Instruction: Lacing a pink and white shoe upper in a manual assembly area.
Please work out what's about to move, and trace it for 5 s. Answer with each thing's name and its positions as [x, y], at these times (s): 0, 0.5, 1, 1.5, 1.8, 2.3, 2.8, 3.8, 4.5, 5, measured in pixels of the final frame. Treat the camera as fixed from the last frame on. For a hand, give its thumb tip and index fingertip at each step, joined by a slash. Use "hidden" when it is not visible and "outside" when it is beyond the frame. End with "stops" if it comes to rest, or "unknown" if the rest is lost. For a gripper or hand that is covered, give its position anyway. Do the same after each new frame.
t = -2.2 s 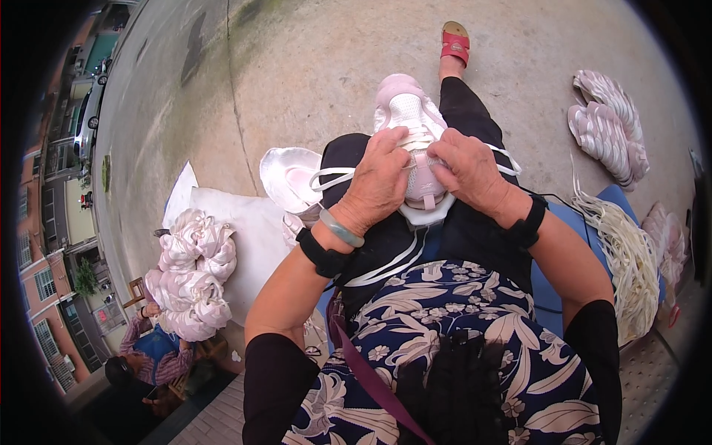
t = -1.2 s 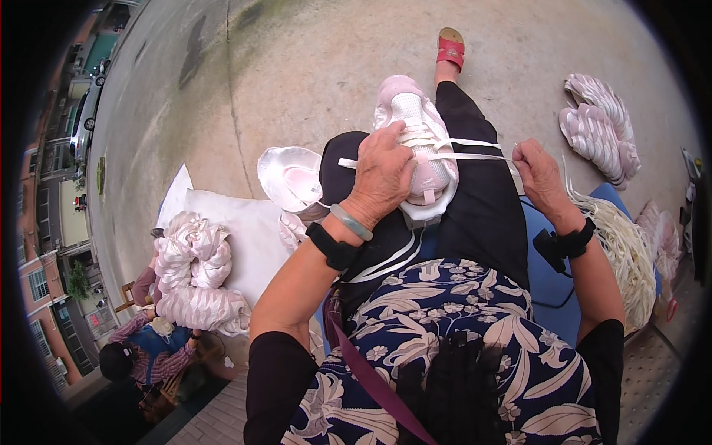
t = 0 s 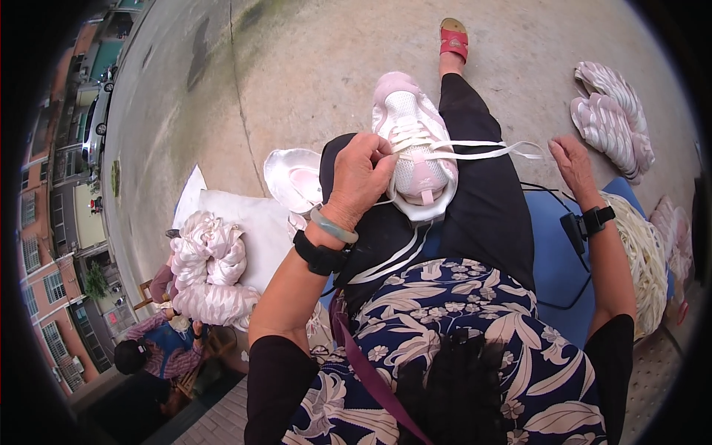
white shoelace: [432, 145] [435, 143] [440, 139] [433, 143] [433, 143] [411, 138] stops
left hand: [394, 160]/[387, 154] [405, 165]/[406, 152] [476, 172]/[486, 157] [559, 245]/[568, 238] [471, 214]/[484, 207] [401, 180]/[408, 164] [399, 176]/[408, 160] [394, 177]/[406, 166] [391, 173]/[406, 152] [404, 165]/[406, 154]
right hand: [554, 145]/[556, 144] [481, 101]/[472, 97] [566, 47]/[559, 46] [588, 20]/[578, 14] [492, 111]/[491, 114] [446, 168]/[442, 156] [442, 165]/[438, 152] [442, 166]/[436, 153] [427, 152]/[428, 152] [428, 153]/[429, 150]

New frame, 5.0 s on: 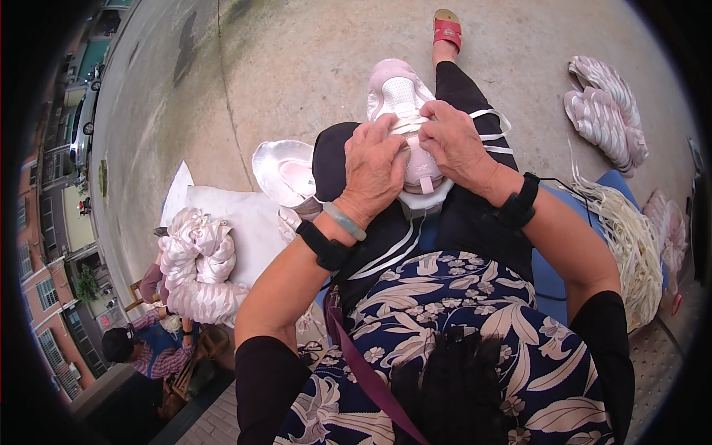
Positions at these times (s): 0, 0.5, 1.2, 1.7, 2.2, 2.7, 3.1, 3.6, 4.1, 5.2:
white shoelace: [408, 125] [412, 129] [403, 136] stops
left hand: [401, 156]/[403, 144] [399, 149]/[394, 146] [302, 178]/[295, 165] [363, 161]/[364, 152] [293, 184]/[288, 183] [291, 200]/[283, 204] [296, 211]/[295, 213] [240, 237]/[245, 239] [303, 200]/[312, 220] [353, 164]/[365, 173]
right hand: [426, 143]/[426, 140] [444, 149]/[439, 142] [442, 128]/[437, 116] [427, 130]/[433, 128] [452, 149]/[459, 148] [471, 143]/[477, 142] [488, 134]/[490, 133] [607, 111]/[605, 104] [501, 143]/[503, 157] [441, 137]/[435, 138]

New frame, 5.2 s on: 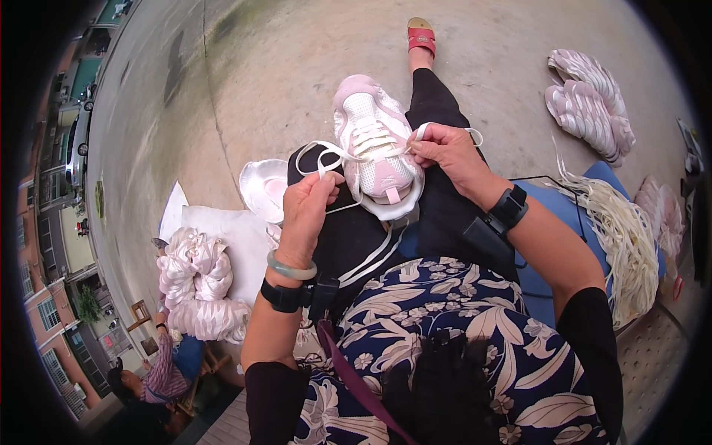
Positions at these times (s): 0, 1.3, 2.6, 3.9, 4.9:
pink and white shoe upper: [376, 145] [375, 140] [368, 132] [376, 135] [375, 133]
white shoelace: [374, 146] [376, 137] [369, 132] [382, 138] [383, 134]
left hand: [329, 174]/[340, 182] [346, 148]/[342, 148] [363, 173]/[352, 152] [365, 170]/[361, 151] [340, 140]/[352, 142]
right hand: [413, 142]/[407, 144] [412, 146]/[421, 144] [377, 163]/[377, 157] [501, 161]/[504, 162] [431, 167]/[429, 155]

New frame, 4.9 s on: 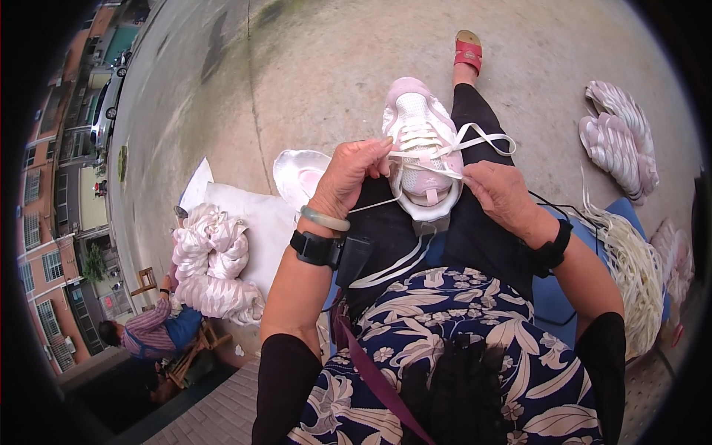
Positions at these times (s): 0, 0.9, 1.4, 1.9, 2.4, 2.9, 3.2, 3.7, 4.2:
white shoelace: [427, 148] [433, 155] [430, 143] [433, 140] [431, 156] [423, 161] stops
left hand: [387, 147]/[397, 151] [398, 163]/[397, 153] [436, 169]/[435, 166] [442, 166]/[440, 160] [413, 184]/[412, 186] [311, 217]/[307, 215] [386, 177]/[384, 165] [396, 181]/[394, 180] [368, 204]/[363, 204]
right hand: [469, 186]/[468, 174] [543, 216]/[552, 216] [450, 185]/[449, 149] [454, 176]/[454, 155] [457, 180]/[458, 151] [457, 182]/[459, 158] [469, 155]/[470, 150] [462, 137]/[454, 137] [460, 143]/[455, 158]

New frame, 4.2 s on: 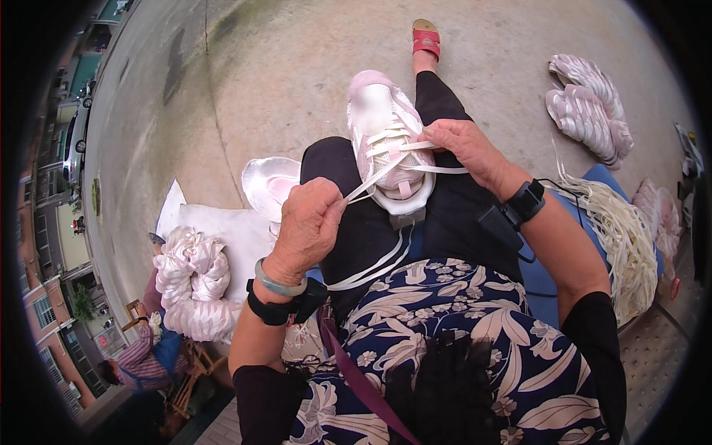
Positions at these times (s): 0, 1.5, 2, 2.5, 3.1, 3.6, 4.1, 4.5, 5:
left hand: [338, 202]/[334, 203] [261, 217]/[258, 212] [270, 203]/[274, 223] [354, 157]/[361, 171] [354, 168]/[359, 169] [354, 168]/[351, 178] [354, 172]/[356, 184] [354, 160]/[357, 178] [360, 163]/[353, 175]
right hand: [425, 127]/[422, 144] [506, 150]/[511, 145] [533, 120]/[537, 137] [433, 148]/[432, 157] [432, 139]/[437, 141] [432, 143]/[438, 147] [435, 150]/[440, 147] [424, 154]/[436, 155] [438, 153]/[447, 157]

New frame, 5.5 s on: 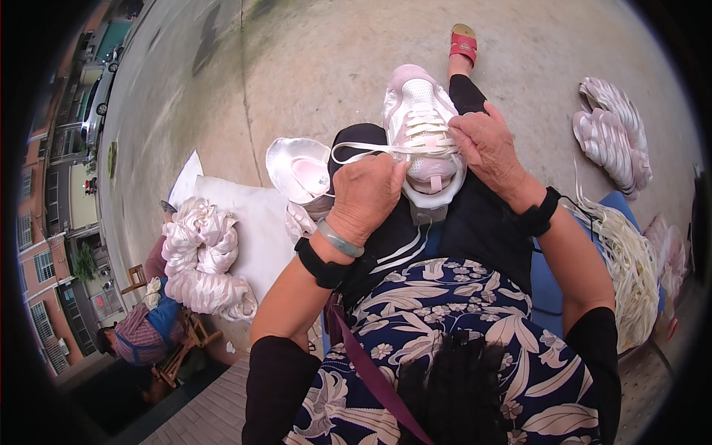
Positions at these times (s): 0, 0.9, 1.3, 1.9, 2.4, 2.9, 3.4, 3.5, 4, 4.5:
left hand: [399, 166]/[389, 171] [398, 149]/[398, 150] [403, 147]/[400, 145] [406, 128]/[411, 138] [403, 129]/[400, 118] [407, 177]/[398, 164] [403, 171]/[403, 159] [402, 174]/[403, 157] [438, 173]/[441, 163] [444, 160]/[443, 160]
right hand: [455, 134]/[454, 127] [458, 144]/[462, 144] [455, 142]/[459, 137] [453, 135]/[461, 143] [466, 128]/[470, 125] [420, 176]/[424, 174] [422, 177]/[423, 174] [465, 192]/[466, 192] [470, 167]/[477, 160] [455, 172]/[460, 154]

